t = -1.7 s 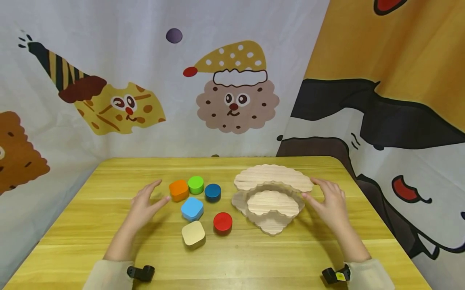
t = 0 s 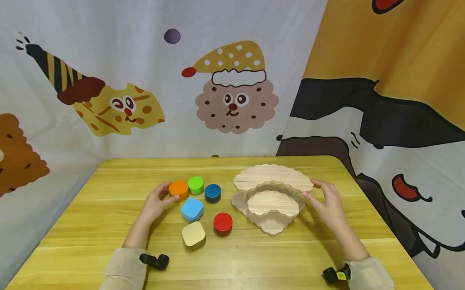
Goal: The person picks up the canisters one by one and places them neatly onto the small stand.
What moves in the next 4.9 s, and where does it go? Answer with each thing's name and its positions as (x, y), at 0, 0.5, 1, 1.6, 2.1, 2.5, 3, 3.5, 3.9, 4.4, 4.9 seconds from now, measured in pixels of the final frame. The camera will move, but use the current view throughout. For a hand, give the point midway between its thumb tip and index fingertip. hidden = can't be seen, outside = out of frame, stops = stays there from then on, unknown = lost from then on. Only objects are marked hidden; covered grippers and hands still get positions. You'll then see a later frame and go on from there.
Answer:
orange square canister: (179, 190) (178, 190) (178, 188) (178, 183) (183, 179) (192, 179) (216, 181) (240, 181) (259, 180) (278, 179) (290, 173)
left hand: (175, 189) (175, 190) (174, 187) (175, 182) (179, 179) (189, 179) (213, 180) (238, 179) (257, 179) (277, 176) (289, 169)

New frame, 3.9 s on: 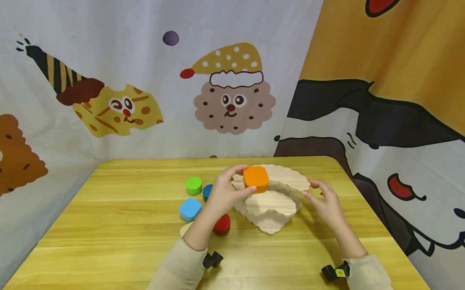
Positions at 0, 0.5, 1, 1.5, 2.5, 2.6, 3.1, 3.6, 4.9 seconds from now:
orange square canister: (256, 179) (275, 178) (287, 172) (295, 172) (301, 176) stops
left hand: (254, 178) (274, 176) (286, 169) (296, 169) (301, 172) (301, 172) (299, 170) (288, 177) (215, 219)

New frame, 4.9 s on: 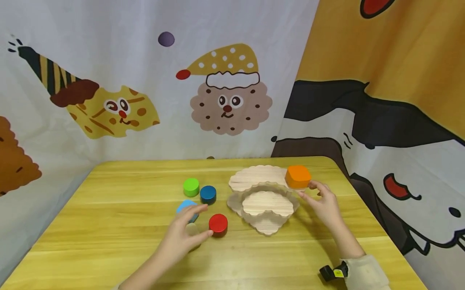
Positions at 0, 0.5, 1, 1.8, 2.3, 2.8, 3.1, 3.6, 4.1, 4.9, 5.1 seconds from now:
gold square canister: (189, 237) (189, 237) (189, 237) (189, 237) (189, 238) (195, 228) (200, 220) (214, 210) (236, 196) (264, 176) (267, 174)
left hand: (212, 220) (192, 232) (185, 236) (188, 239) (187, 239) (194, 231) (199, 224) (212, 211) (235, 197) (264, 177) (267, 174)

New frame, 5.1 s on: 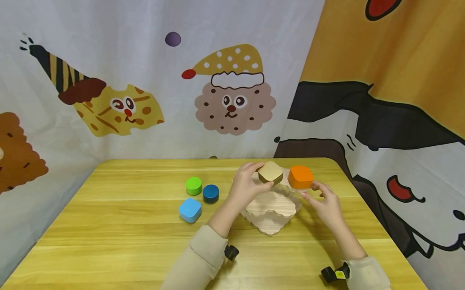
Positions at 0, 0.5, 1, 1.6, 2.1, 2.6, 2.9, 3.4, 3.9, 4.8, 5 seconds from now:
left hand: (271, 174) (277, 166) (279, 166) (280, 166) (275, 166) (257, 178) (238, 183) (212, 193) (197, 200) (191, 211) (192, 210)

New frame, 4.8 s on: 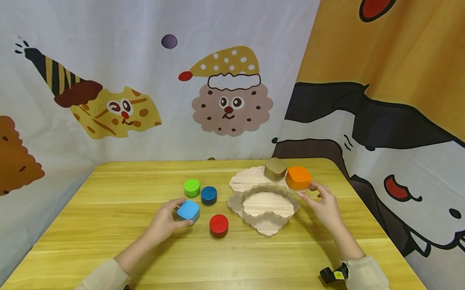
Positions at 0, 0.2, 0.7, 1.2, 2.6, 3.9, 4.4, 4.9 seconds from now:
light blue square canister: (188, 212) (188, 212) (188, 211) (186, 209) (204, 191) (246, 173) (254, 172) (256, 172)
left hand: (189, 212) (190, 212) (189, 211) (186, 208) (203, 192) (247, 172) (255, 170) (258, 170)

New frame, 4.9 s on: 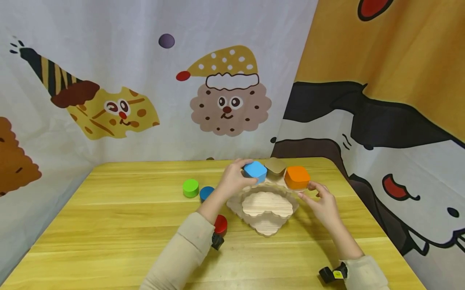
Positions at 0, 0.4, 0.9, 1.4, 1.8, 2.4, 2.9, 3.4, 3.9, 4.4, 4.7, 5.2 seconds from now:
green round canister: (191, 188) (191, 188) (191, 188) (191, 188) (191, 188) (191, 188) (191, 188) (190, 188) (189, 187) (192, 182) (195, 179) (201, 175)
left hand: (257, 170) (257, 170) (243, 168) (222, 170) (205, 171) (190, 176) (190, 184) (191, 185) (190, 185) (194, 180) (197, 177) (205, 172)

